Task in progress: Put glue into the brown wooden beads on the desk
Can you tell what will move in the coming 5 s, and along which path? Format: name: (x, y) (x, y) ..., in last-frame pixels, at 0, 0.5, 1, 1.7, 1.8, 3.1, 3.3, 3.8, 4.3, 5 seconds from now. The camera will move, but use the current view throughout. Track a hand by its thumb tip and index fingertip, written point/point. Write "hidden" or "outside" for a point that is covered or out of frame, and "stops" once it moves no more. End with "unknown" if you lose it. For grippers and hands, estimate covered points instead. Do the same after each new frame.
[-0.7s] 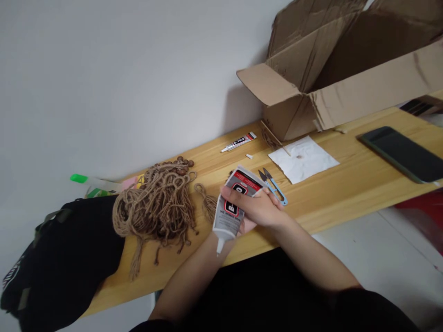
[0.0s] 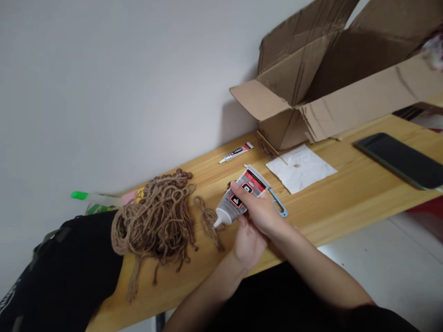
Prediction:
large grey glue tube with white nozzle: (239, 195) (278, 168) (261, 168) (261, 171) (260, 172) stops
left hand: (252, 205)/(281, 214) (252, 215)/(257, 218) (236, 203)/(232, 196) (236, 203)/(234, 197) (235, 203)/(234, 197) (233, 205)/(240, 199) (233, 204)/(239, 199) (234, 204)/(239, 197) (234, 205)/(239, 196) (234, 205)/(237, 193)
right hand: (231, 182)/(236, 200) (261, 159)/(270, 187) (254, 160)/(261, 182) (250, 165)/(260, 179) (250, 166)/(258, 179) (245, 168)/(257, 186) (244, 167)/(257, 185) (245, 169)/(259, 185) stops

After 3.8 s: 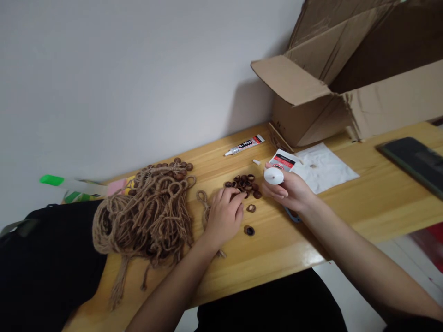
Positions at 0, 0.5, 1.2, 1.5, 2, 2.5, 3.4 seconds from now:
large grey glue tube with white nozzle: (279, 168) (280, 168) (280, 169) (280, 169) (291, 164) (299, 164) (301, 164)
left hand: (240, 204)/(247, 195) (240, 204)/(246, 194) (241, 204)/(244, 191) (241, 204)/(246, 192) (226, 166)/(225, 158) (229, 157)/(228, 158) (245, 156)/(242, 157)
right hand: (266, 166)/(277, 186) (267, 166)/(278, 186) (266, 165)/(280, 190) (266, 165)/(282, 192) (276, 162)/(282, 183) (287, 157)/(287, 182) (285, 158)/(293, 184)

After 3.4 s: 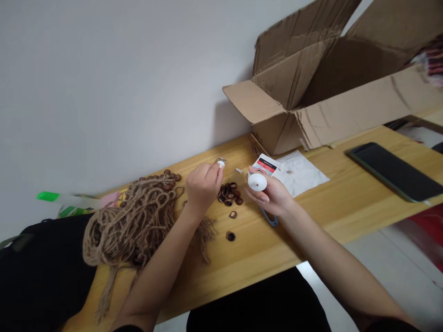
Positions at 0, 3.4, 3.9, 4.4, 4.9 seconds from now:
large grey glue tube with white nozzle: (262, 172) (252, 181) (256, 177) stops
small B-7000 glue tube: (221, 163) (213, 207) (207, 229) (201, 225) (206, 225)
left hand: (221, 167)/(220, 168) (199, 198)/(196, 188) (203, 224)/(205, 221) (208, 225)/(198, 215) (215, 231)/(207, 220)
right hand: (248, 168)/(258, 191) (237, 179)/(250, 197) (241, 173)/(253, 192) stops

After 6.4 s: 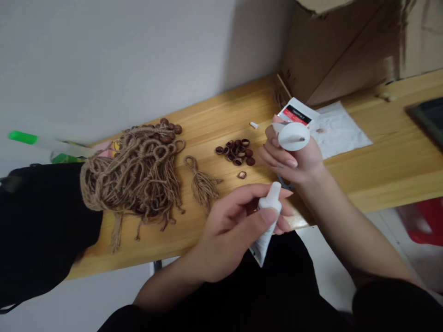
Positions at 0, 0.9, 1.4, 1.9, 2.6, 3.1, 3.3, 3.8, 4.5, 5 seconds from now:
small B-7000 glue tube: (265, 228) (268, 239) (270, 242) (270, 242) (279, 231) (280, 230) (280, 230) (287, 240) (226, 190) (200, 114)
left hand: (281, 211)/(293, 196) (286, 227)/(318, 210) (299, 227)/(325, 218) (296, 237)/(325, 223) (311, 249)/(348, 231) (304, 242)/(343, 229) (307, 241)/(340, 223) (300, 255)/(340, 216) (227, 146)/(227, 158) (195, 71)/(203, 89)

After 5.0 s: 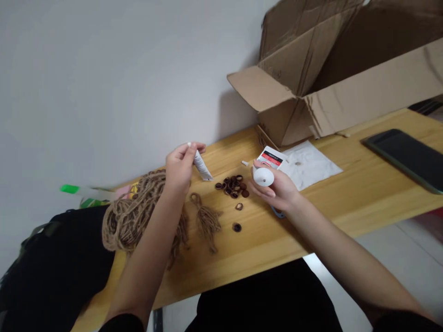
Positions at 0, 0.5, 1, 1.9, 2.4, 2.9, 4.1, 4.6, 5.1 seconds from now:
small B-7000 glue tube: (201, 164) (204, 143) (226, 142) (234, 149) stops
left hand: (196, 141)/(202, 149) (198, 137)/(200, 138) (210, 142)/(206, 145) (215, 159)/(218, 158) (215, 158)/(216, 159) (244, 180)/(251, 172) (263, 197)/(269, 186) (268, 195)/(275, 192) (264, 198)/(274, 186)

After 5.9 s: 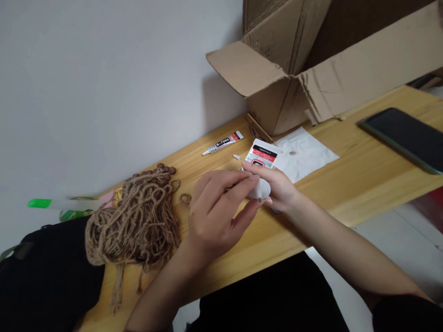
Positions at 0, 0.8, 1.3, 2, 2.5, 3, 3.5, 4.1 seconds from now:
large grey glue tube with white nozzle: (260, 166) (257, 175) (255, 176) (249, 184) (246, 178) (250, 168) (247, 168) (240, 173)
left hand: (257, 199)/(263, 184) (245, 199)/(256, 194) (244, 197)/(253, 194) (244, 202)/(253, 202) (219, 198)/(225, 194) (239, 242)/(232, 219) (237, 233)/(233, 224) (241, 241)/(240, 212)
right hand: (240, 161)/(256, 189) (239, 170)/(250, 191) (238, 172)/(244, 189) (231, 179)/(245, 197) (230, 177)/(245, 196) (233, 165)/(252, 186) (235, 165)/(246, 188) (226, 173)/(246, 191)

